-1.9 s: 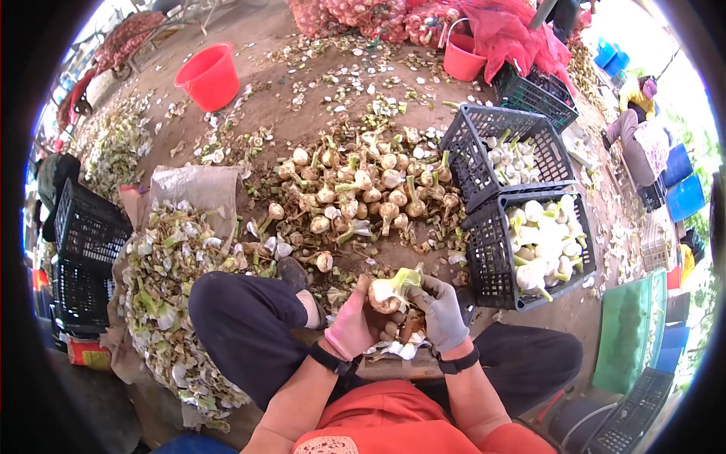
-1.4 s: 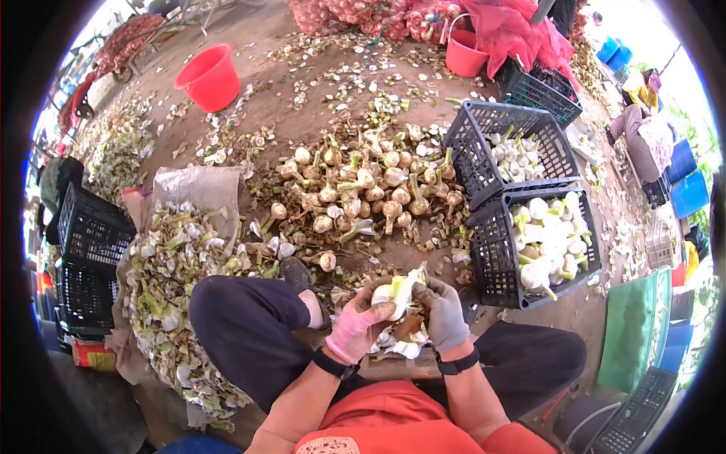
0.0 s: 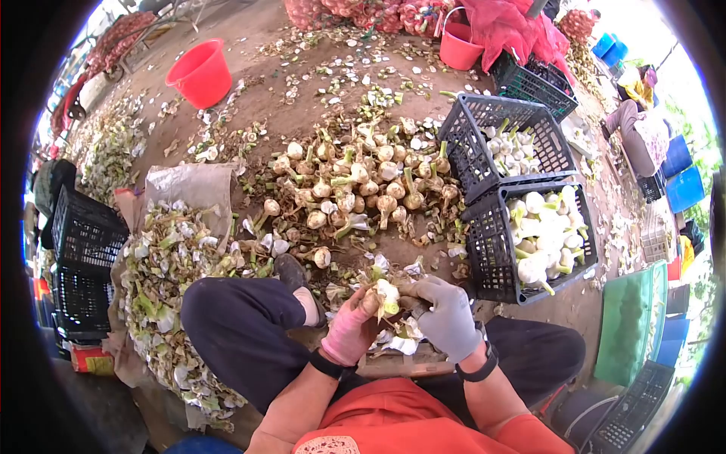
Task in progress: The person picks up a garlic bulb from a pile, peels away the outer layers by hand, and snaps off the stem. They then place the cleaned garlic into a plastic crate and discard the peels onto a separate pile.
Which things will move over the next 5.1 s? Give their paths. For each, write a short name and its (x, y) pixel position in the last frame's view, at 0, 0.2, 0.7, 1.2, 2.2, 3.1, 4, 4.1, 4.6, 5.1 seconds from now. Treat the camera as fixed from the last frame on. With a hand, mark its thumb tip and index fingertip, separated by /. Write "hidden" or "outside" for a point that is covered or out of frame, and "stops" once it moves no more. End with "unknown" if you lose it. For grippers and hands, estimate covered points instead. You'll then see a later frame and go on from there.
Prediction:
garlic bulb with short stem: (385, 297) (384, 297) (390, 309) (390, 306) (383, 313) (394, 314) hidden hidden hidden hidden
garlic bulb with green stem: (386, 204) (386, 204) (386, 204) (386, 204) (386, 204) (386, 204) (386, 204) (386, 204) (384, 197) (358, 267)
left hand: (370, 296)/(389, 284) (366, 294)/(386, 286) (361, 294)/(394, 295) (363, 290)/(391, 291) (378, 307)/(396, 300) (396, 324)/(398, 296) (383, 321)/(393, 294) (392, 319)/(399, 295) (396, 288)/(395, 280) (369, 286)/(350, 249)
right hand: (409, 302)/(405, 290) (407, 301)/(406, 292) (416, 285)/(412, 278) (410, 297)/(408, 292) (405, 306)/(398, 296) (405, 300)/(400, 291) (544, 246)/(556, 222) (567, 239)/(578, 221) (389, 217)/(375, 207) (374, 260)/(370, 260)

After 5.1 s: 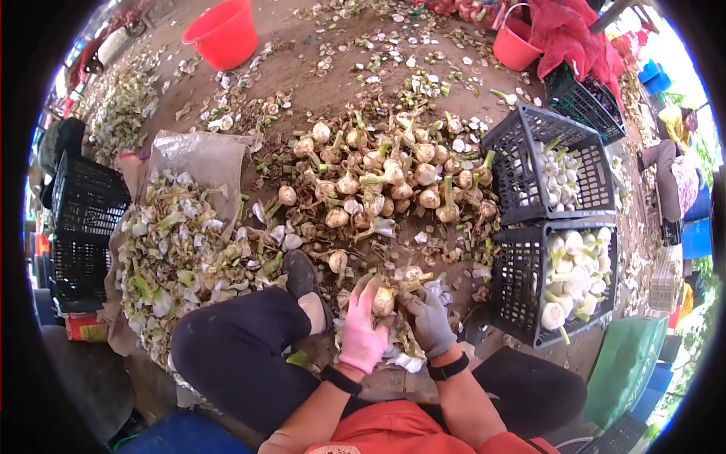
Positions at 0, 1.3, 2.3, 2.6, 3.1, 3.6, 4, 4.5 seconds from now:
garlic bulb with green stem: (383, 301) (402, 340) (433, 365) (427, 360) (413, 357) (419, 371) (471, 333) hidden
left hand: (391, 320)/(376, 279) (384, 338)/(411, 321) (426, 394)/(440, 356) (424, 368)/(421, 331) (404, 352)/(417, 335) (417, 381)/(421, 347) (433, 371)/(422, 326) (433, 345)/(429, 321)
right hand: (402, 293)/(396, 289) (431, 330)/(431, 313) (454, 309)/(454, 293) (450, 357)/(445, 337) (438, 357)/(437, 344) (438, 339)/(436, 324) (474, 337)/(477, 318) (537, 259)/(541, 239)

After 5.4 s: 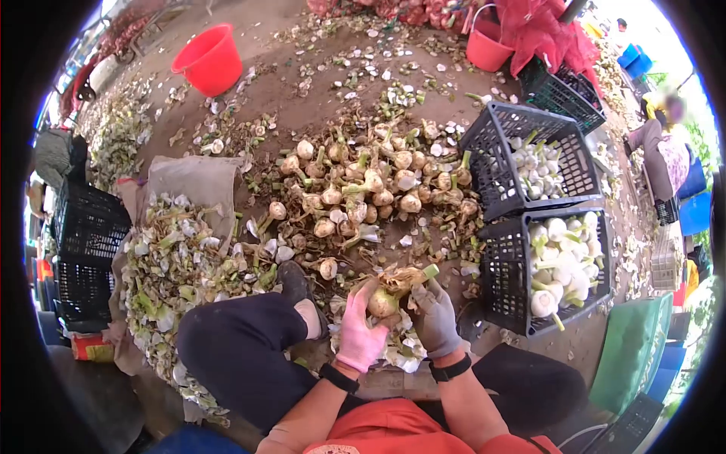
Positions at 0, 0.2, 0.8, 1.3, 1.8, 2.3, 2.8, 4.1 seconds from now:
garlic bulb with thick green stem: (383, 302) (385, 311) (381, 329) (400, 331) (404, 337) (403, 344) (402, 344) hidden
small garlic bulb: (401, 279) (401, 279) (401, 279) (401, 279) (401, 279) (401, 279) (401, 279) (386, 290)
left hand: (391, 320)/(374, 280) (394, 333)/(382, 296) (356, 312)/(392, 323) (403, 365)/(398, 320) (407, 371)/(403, 321) (390, 348)/(409, 331) (406, 363)/(404, 329) (383, 310)/(367, 277)
right hand: (412, 287)/(404, 277) (404, 300)/(403, 290) (416, 325)/(410, 315) (435, 316)/(431, 304) (426, 350)/(422, 332) (431, 342)/(429, 333) (428, 340)/(429, 314) (403, 286)/(399, 278)

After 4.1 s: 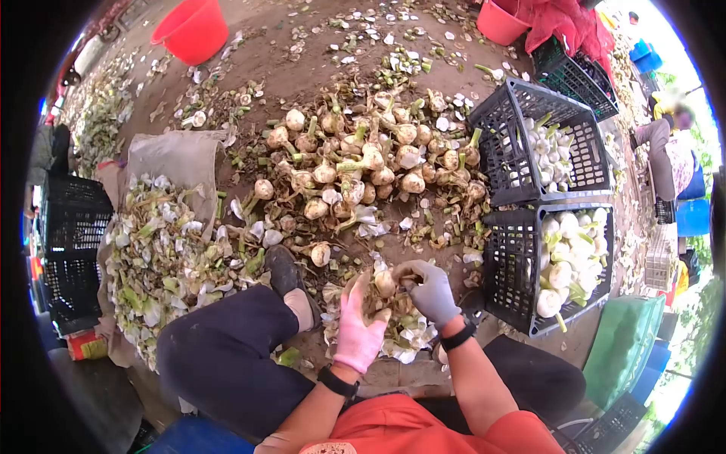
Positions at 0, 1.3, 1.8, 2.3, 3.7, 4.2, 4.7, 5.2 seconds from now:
small garlic bulb: (385, 283) (405, 372) (395, 374) (408, 371) (389, 380) (381, 384) (379, 374) hidden
left hand: (384, 313)/(366, 276) (381, 360)/(410, 338) (406, 377)/(391, 333) (394, 380)/(411, 343) (406, 380)/(402, 347) (397, 390)/(396, 360) (402, 382)/(390, 344) (339, 278)/(330, 255)
right hand: (405, 281)/(401, 272) (437, 347)/(434, 331) (418, 354)/(415, 336) (442, 324)/(438, 310) (422, 366)/(420, 346) (408, 387)/(400, 374) (426, 339)/(422, 317) (573, 204)/(563, 190)

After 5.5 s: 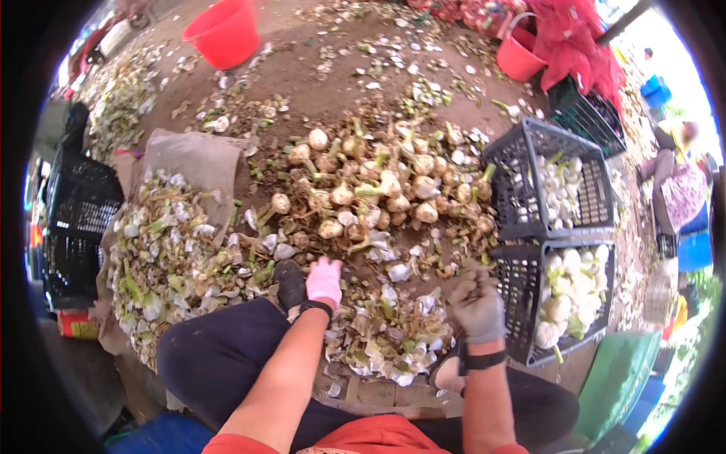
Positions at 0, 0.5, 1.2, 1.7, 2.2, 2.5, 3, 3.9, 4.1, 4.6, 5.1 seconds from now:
round garlic bulb with stem: (326, 266) (400, 302) (395, 377) (386, 373) (403, 361) (378, 353) (427, 334) hidden hidden hidden hidden
brownish garlic bulb: (427, 212) (427, 212) (427, 212) (427, 212) (427, 212) (427, 212) (427, 212) (375, 261) (320, 264) stops
left hand: (336, 282)/(338, 264) (408, 313)/(388, 275) (412, 384)/(390, 341) (372, 330)/(391, 328) (395, 359)/(393, 338) (353, 332)/(358, 309) (361, 307)/(353, 294) (380, 308)/(370, 284) (366, 312)/(356, 296) (362, 295)/(358, 276) (355, 303)/(362, 300)
right hand: (486, 269)/(475, 262) (471, 320)/(434, 317) (426, 359)/(419, 342) (423, 374)/(419, 367) (433, 337)/(428, 331) (393, 393)/(379, 381) (425, 335)/(435, 310) (407, 272)/(407, 262) (398, 276)/(397, 266) (372, 272)/(348, 271) (368, 285)/(341, 280)

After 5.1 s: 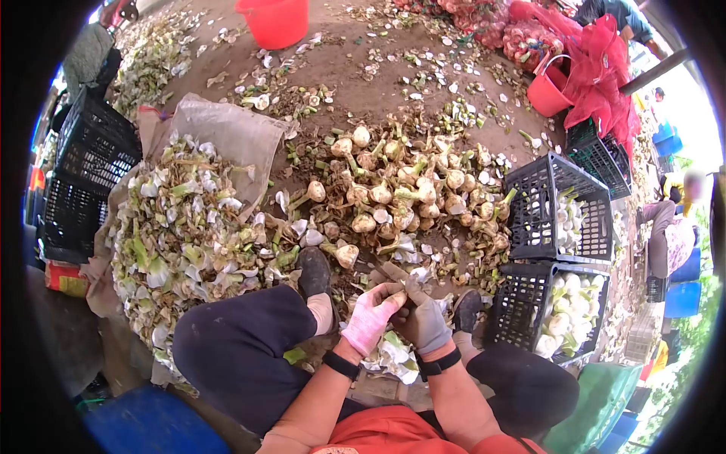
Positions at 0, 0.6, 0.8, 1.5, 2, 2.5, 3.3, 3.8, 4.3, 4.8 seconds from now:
garlic bulb with long green stem: (425, 191) (425, 191) (425, 193) (416, 315) (433, 332) (419, 335) (433, 349) (441, 377) (463, 330) (601, 309)
left hand: (401, 293)/(404, 292) (381, 319)/(376, 306) (379, 311)/(376, 290) (419, 331)/(412, 299) (447, 354)/(436, 317) (423, 337)/(428, 319) (434, 349)/(439, 335) (441, 375)/(448, 357) (438, 336)/(437, 306) (370, 242)/(364, 219)
right hand: (414, 278)/(385, 272) (403, 231)/(416, 213) (392, 220)/(409, 201) (419, 310)/(426, 291) (460, 339)/(459, 317) (460, 349)/(457, 327) (457, 356)/(456, 341) (449, 341)/(450, 336) (467, 337)/(465, 318) (601, 313)/(611, 305)

